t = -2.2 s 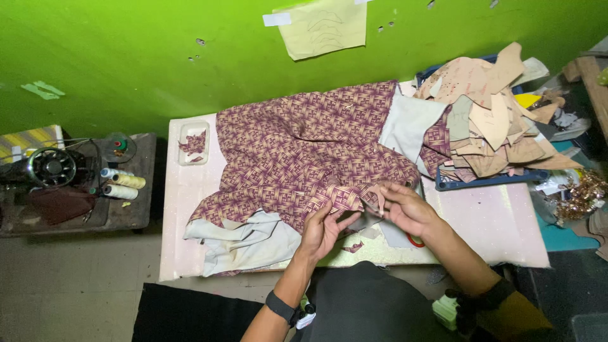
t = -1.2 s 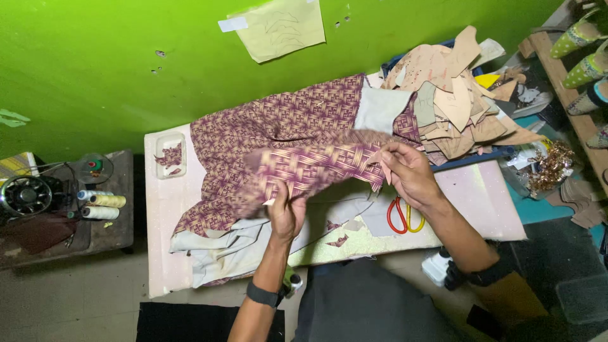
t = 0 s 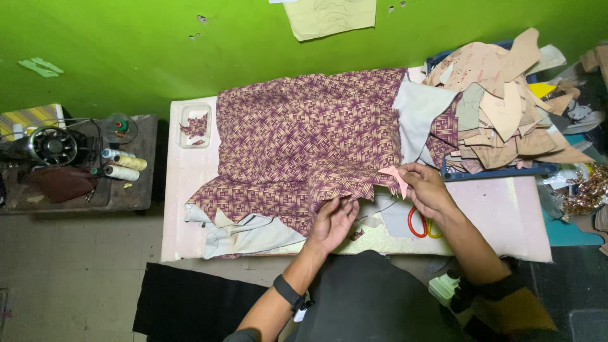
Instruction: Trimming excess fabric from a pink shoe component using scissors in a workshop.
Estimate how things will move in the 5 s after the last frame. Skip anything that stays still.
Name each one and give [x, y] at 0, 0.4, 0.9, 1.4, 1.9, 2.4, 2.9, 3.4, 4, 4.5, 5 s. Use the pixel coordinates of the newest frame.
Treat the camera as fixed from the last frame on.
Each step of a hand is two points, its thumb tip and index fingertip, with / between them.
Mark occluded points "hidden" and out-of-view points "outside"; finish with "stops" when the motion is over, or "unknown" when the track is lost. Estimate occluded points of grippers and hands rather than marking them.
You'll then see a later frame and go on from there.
purple patterned fabric sheet: [306, 144] [305, 150] [303, 150] [300, 154] [299, 153] [300, 152] [297, 150] [298, 153] [296, 151] [292, 155] [292, 154]
small pink shoe pattern piece: [395, 177] [390, 192] [359, 188] [347, 210] [343, 203] [363, 186] [372, 208] [377, 172] [361, 196] [336, 210] [330, 207]
left hand: [331, 202]/[338, 195] [344, 197]/[353, 195] [349, 217]/[357, 210] [346, 222]/[350, 212] [344, 216]/[345, 206] [334, 215]/[334, 208] [306, 203]/[314, 196] [307, 201]/[315, 195] [334, 206]/[337, 198] [337, 222]/[333, 206] [321, 216]/[321, 204]
right hand: [402, 170]/[396, 169] [396, 188]/[396, 186] [365, 184]/[360, 177] [350, 203]/[349, 201] [349, 197]/[347, 189] [369, 181]/[365, 177] [371, 205]/[370, 207] [384, 168]/[382, 168] [367, 191]/[366, 192] [340, 201]/[335, 197] [339, 191]/[339, 185]

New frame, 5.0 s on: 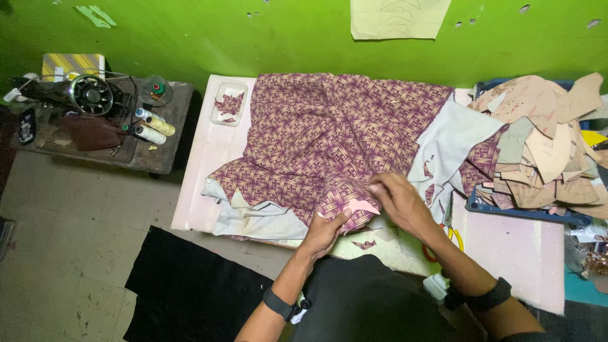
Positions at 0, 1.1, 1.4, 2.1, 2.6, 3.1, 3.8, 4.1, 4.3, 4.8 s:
purple patterned fabric sheet: [333, 144] [403, 122] [356, 136] [358, 146] stops
small pink shoe pattern piece: [359, 205] [346, 114] [310, 190] [329, 205] [337, 209] [339, 212] [338, 210] stops
left hand: [349, 212]/[350, 200] [332, 116]/[333, 102] [301, 192]/[304, 186] [319, 206]/[324, 202] [331, 214]/[330, 203] [325, 206]/[332, 201] [330, 212]/[326, 198] [328, 210]/[326, 197] [329, 210]/[324, 200] [332, 207]/[328, 196]
right hand: [373, 190]/[373, 185] [434, 171]/[454, 156] [384, 222]/[384, 187] [355, 222]/[345, 205] [346, 217]/[344, 199] [353, 213]/[346, 207] [349, 214]/[343, 207] [340, 234]/[344, 200] [349, 225]/[347, 204] [344, 230]/[348, 204]

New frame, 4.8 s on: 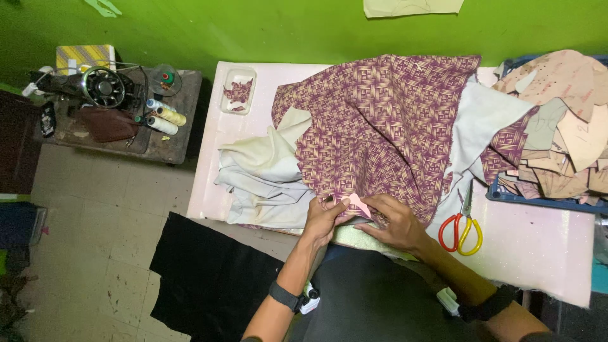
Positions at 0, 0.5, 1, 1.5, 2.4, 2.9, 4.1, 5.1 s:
right hand: [359, 226]/[363, 199] [364, 210]/[364, 196] [364, 211]/[365, 198] [361, 223]/[362, 200] [366, 216]/[365, 204] [369, 214]/[369, 200] [372, 213]/[372, 204] [370, 226]/[371, 220]

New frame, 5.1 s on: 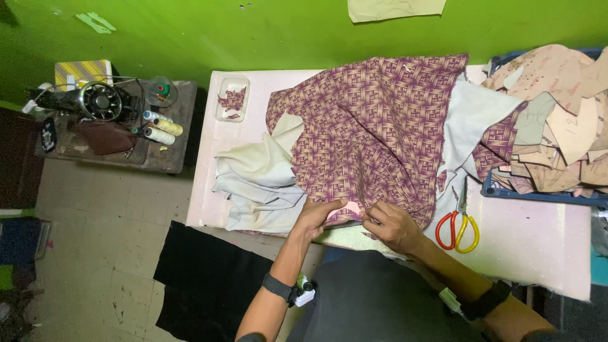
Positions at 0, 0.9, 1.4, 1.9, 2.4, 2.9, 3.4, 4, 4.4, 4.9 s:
purple patterned fabric sheet: [367, 136] [377, 131] [378, 131] [379, 128] [378, 133] [378, 137] stops
small pink shoe pattern piece: [351, 207] [358, 204] [357, 203] [358, 193] [360, 192] [360, 199] stops
scissors with red and yellow handles: [460, 218] [464, 210] [465, 212] [470, 239] [403, 252] [392, 243] stops
left hand: [345, 202]/[341, 190] [350, 197]/[349, 200] [350, 196]/[350, 196] [350, 187]/[353, 181] [348, 186]/[350, 178] [350, 191]/[351, 184] stops
right hand: [365, 226]/[365, 220] [445, 223]/[468, 218] [452, 227]/[482, 217] [458, 243]/[466, 246] [401, 254]/[396, 267] [390, 238]/[388, 257] [387, 237]/[393, 259] [390, 241]/[394, 260] [391, 240]/[395, 260] [391, 244]/[399, 264]

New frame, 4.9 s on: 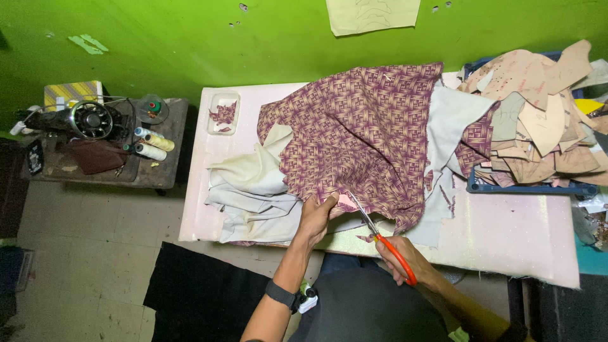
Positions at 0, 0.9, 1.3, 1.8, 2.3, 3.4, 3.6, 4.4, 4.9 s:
purple patterned fabric sheet: [357, 143] [356, 146] [354, 147] [356, 148] [353, 147] [328, 140] stops
small pink shoe pattern piece: [347, 201] [344, 204] [343, 206] [345, 206] [342, 207] [327, 206] stops
scissors with red and yellow handles: [380, 239] [381, 239] [383, 238] [386, 237] [386, 232] [375, 217] stops
left hand: [336, 194]/[339, 188] [335, 197]/[338, 191] [337, 199]/[330, 181] [343, 203]/[336, 186] [343, 205]/[339, 196] [331, 211]/[333, 184] [329, 211]/[334, 182] [333, 215]/[340, 190] [331, 217]/[340, 190]
right hand: [378, 243]/[387, 262] [377, 241]/[393, 261] [382, 241]/[394, 260] [384, 241]/[398, 260] [385, 239]/[399, 252] [376, 233]/[387, 231] [379, 234]/[397, 225] [378, 232]/[391, 223] [378, 234]/[392, 222]

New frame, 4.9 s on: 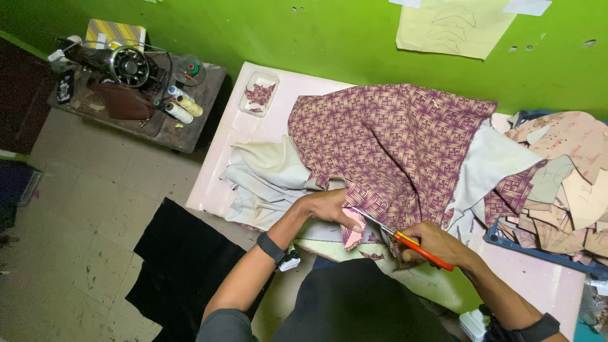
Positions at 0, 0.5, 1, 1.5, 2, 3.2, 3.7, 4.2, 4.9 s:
purple patterned fabric sheet: [392, 157] [391, 157] [346, 109] stops
small pink shoe pattern piece: [355, 220] [357, 221] [329, 224] [330, 155] [343, 134] [360, 120] [358, 126] stops
scissors with red and yellow handles: [400, 237] [400, 238] [407, 244] [433, 194] [411, 145] [422, 131] [383, 147] [383, 151] [376, 146]
left hand: [358, 231]/[371, 205] [358, 232]/[368, 213] [334, 231]/[335, 212] [338, 154]/[332, 120] [345, 127]/[338, 92] [339, 117]/[349, 113] [339, 122]/[348, 119] [336, 118]/[349, 120] [337, 126]/[348, 121]
right hand: [401, 260]/[414, 249] [402, 261]/[417, 252] [405, 268]/[420, 257] [412, 207]/[422, 210] [366, 153]/[386, 156] [374, 134]/[394, 140] [358, 139]/[382, 130] [357, 140]/[389, 139] [353, 140]/[381, 132]

